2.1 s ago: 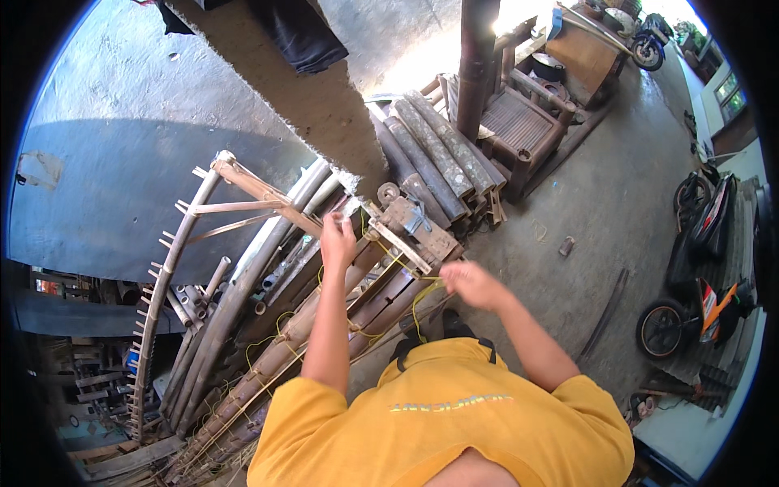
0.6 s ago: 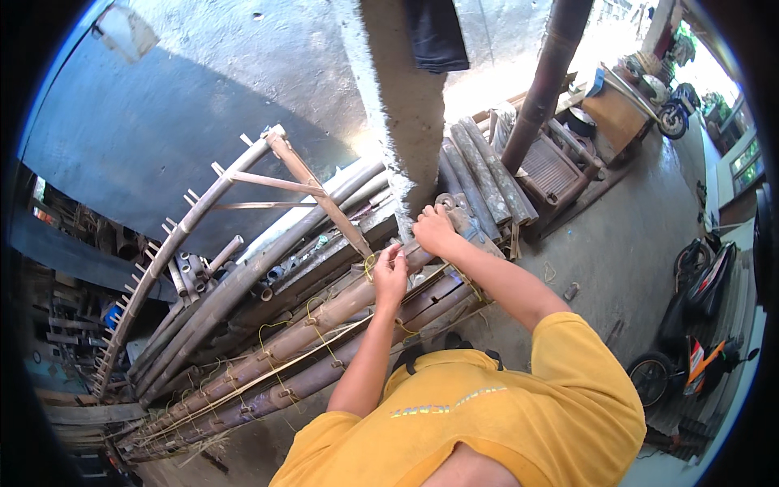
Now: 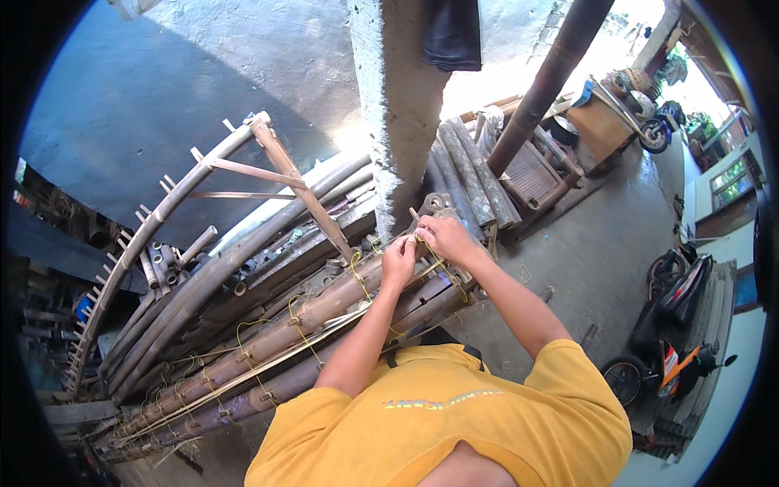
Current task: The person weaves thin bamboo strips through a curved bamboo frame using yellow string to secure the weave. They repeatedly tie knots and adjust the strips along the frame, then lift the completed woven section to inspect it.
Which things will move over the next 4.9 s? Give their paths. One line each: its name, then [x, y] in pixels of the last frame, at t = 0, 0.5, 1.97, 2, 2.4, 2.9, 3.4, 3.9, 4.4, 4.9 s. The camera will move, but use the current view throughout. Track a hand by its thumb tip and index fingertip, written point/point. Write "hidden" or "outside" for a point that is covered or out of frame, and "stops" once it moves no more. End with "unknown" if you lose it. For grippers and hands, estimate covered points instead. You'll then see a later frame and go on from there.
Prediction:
thin bamboo strip: [292, 349] [275, 361] [259, 363] [264, 360] [282, 342] [279, 349] [279, 351] [274, 353] [284, 352] [255, 366]
yellow string: [432, 256] [411, 233] [432, 254] stops
yellow string: [362, 278] [362, 278] [362, 278] [362, 278] [369, 311] stops
left hand: [413, 240]/[413, 235] [398, 220]/[389, 224] [299, 341]/[299, 334] [309, 344]/[310, 336] [380, 308]/[384, 297] [378, 307]/[382, 303] [377, 317]/[382, 313] [365, 314]/[368, 310] [366, 275]/[356, 270] [353, 298]/[338, 290]
right hand: [421, 231]/[424, 230] [419, 237]/[422, 234] [394, 301]/[397, 299] [395, 293]/[398, 297] [363, 285]/[370, 282] [363, 288]/[369, 289] [392, 354]/[409, 353] [367, 278]/[364, 273] [358, 270]/[359, 265] [349, 257]/[354, 252]

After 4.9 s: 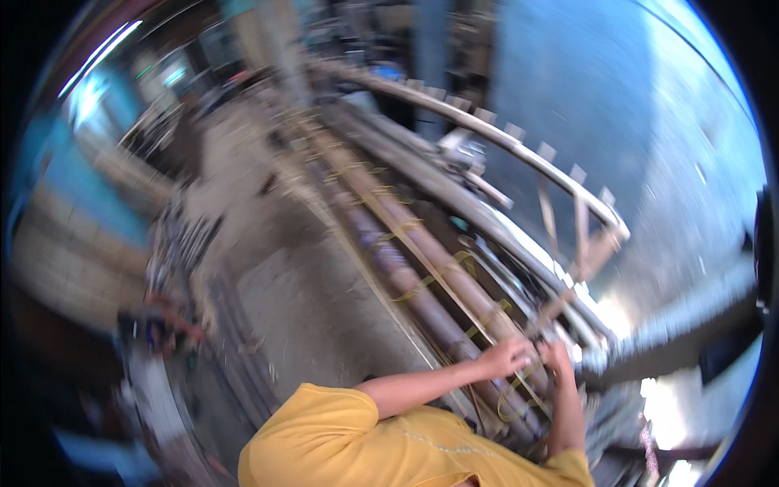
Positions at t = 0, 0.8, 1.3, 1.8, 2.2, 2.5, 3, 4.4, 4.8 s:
thin bamboo strip: [432, 270] [389, 215] [389, 215] [389, 215] [404, 237] [404, 241] [427, 275] stops
yellow string: [526, 380] hidden hidden [533, 401] stops
yellow string: [441, 276] [441, 276] [441, 276] [441, 276] [441, 276] [441, 276] [441, 276] [440, 304] [472, 335]
yellow string: [402, 233] [402, 233] [402, 233] [402, 233] [403, 244] [411, 209] [403, 249] [432, 279] [432, 279]
left hand: [528, 362]/[531, 347] [289, 364]/[292, 362] [297, 321]/[302, 322] [350, 222]/[358, 217] [408, 244]/[415, 240] [408, 241]/[412, 241] [419, 229]/[420, 234] [482, 253]/[482, 260] [450, 217]/[460, 212]
right hand: [543, 348]/[546, 351] [405, 261]/[414, 246] [388, 279]/[409, 250] [378, 261]/[398, 256] [399, 277]/[399, 269] [411, 196]/[413, 211] [365, 238]/[363, 252] [394, 290]/[388, 302] [386, 273]/[379, 282]

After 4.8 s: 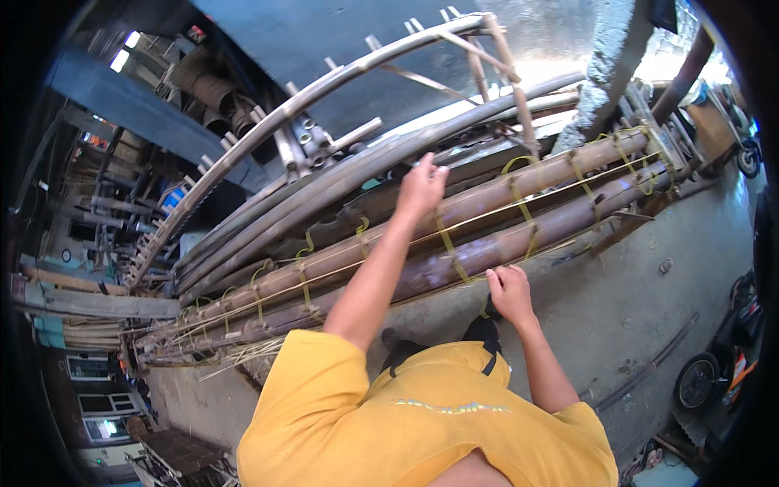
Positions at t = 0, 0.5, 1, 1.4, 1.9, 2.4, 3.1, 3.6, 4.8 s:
thin bamboo strip: [408, 243] [363, 258] [345, 265] [316, 281] [382, 256] [411, 244] [368, 261] [334, 272] [359, 266]
yellow string: [364, 243] [320, 285] [283, 265] [328, 283] [393, 259] [353, 250] [391, 259] stops
yellow string: [303, 278] [303, 278] [303, 278] [303, 278] [303, 278] [303, 278] [303, 278] [261, 307] [253, 309]
left hand: [437, 169]/[425, 157] [316, 288]/[314, 278] [313, 280]/[319, 278] [298, 241]/[307, 241] [367, 257]/[368, 248] [368, 260]/[373, 258] [338, 219]/[338, 208] [279, 303]/[277, 297] [243, 264]/[248, 256]
right hand: [486, 275]/[493, 287] [344, 302]/[334, 303] [271, 256]/[289, 268] [307, 338]/[320, 344] [415, 281]/[405, 279] [330, 252]/[337, 266] [354, 329]/[364, 335] [261, 319]/[259, 321] [247, 357]/[249, 359]

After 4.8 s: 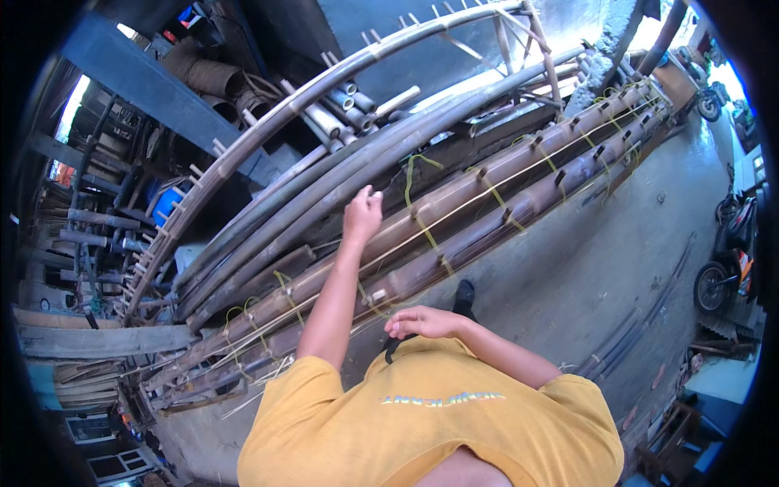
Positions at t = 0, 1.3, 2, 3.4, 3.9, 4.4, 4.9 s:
thin bamboo strip: [463, 207] [463, 207] [431, 228] [373, 264] [396, 253] [422, 242] [422, 242]
yellow string: [365, 296] [355, 284] [361, 279] stops
yellow string: [259, 332] [259, 332] [259, 332] [259, 332] [243, 331] [258, 334] [254, 319]
left hand: [369, 195]/[365, 191] [331, 220]/[333, 218] [314, 310]/[309, 303] [256, 313]/[257, 308] [272, 326]/[276, 320] [242, 290]/[253, 288] [267, 328]/[275, 326]
right hand: [395, 321]/[390, 327] [366, 338]/[379, 339] [304, 321]/[299, 327] [286, 368]/[283, 367] [234, 310]/[245, 309] [272, 372]/[287, 375] [260, 307]/[265, 317]

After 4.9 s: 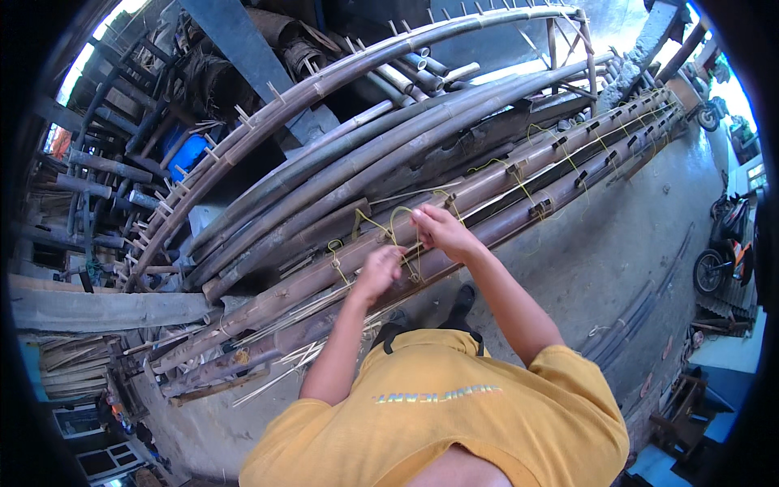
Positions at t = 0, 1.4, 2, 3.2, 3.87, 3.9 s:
yellow string: [399, 231] [407, 257] [397, 256] stops
yellow string: [340, 268] [340, 268] [344, 283] [348, 292] stops
left hand: [398, 250]/[404, 250] [393, 245]/[387, 227] [346, 292]/[345, 285] [333, 221]/[334, 220] [358, 307]/[365, 305] [359, 307]/[366, 305]
right hand: [414, 213]/[414, 228] [398, 229]/[396, 223] [370, 313]/[364, 320] [365, 342]/[376, 339] [362, 304]/[369, 302] [368, 310]/[375, 309]

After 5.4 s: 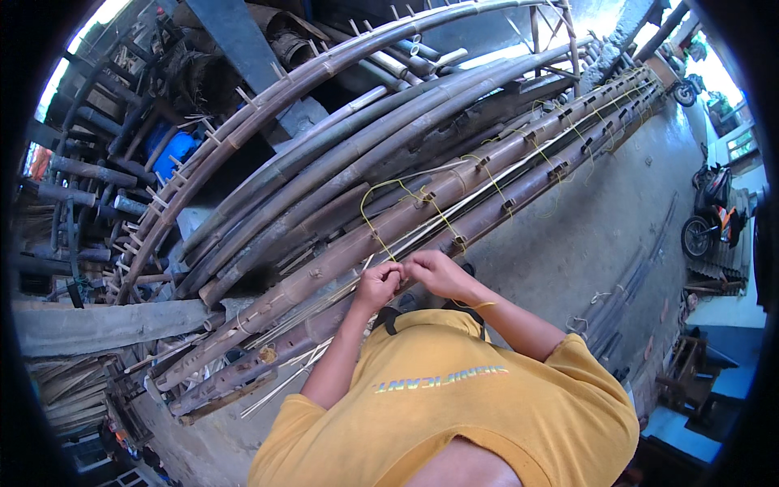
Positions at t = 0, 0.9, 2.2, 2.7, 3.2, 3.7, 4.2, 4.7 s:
yellow string: [389, 253] [393, 250] [382, 255] [420, 231] [470, 201] hidden hidden hidden
left hand: [397, 273]/[404, 271] [372, 237]/[366, 222] [373, 239]/[358, 222] [491, 247]/[491, 237] [582, 235]/[576, 228] [566, 204]/[563, 207] [571, 220]/[569, 225] [579, 208]/[578, 209]
right hand: [408, 273]/[407, 277] [391, 239]/[387, 231] [364, 215]/[370, 212] [515, 235]/[509, 250] [598, 202]/[593, 203] [584, 184]/[578, 187] [581, 161]/[573, 162] [613, 185]/[605, 189]

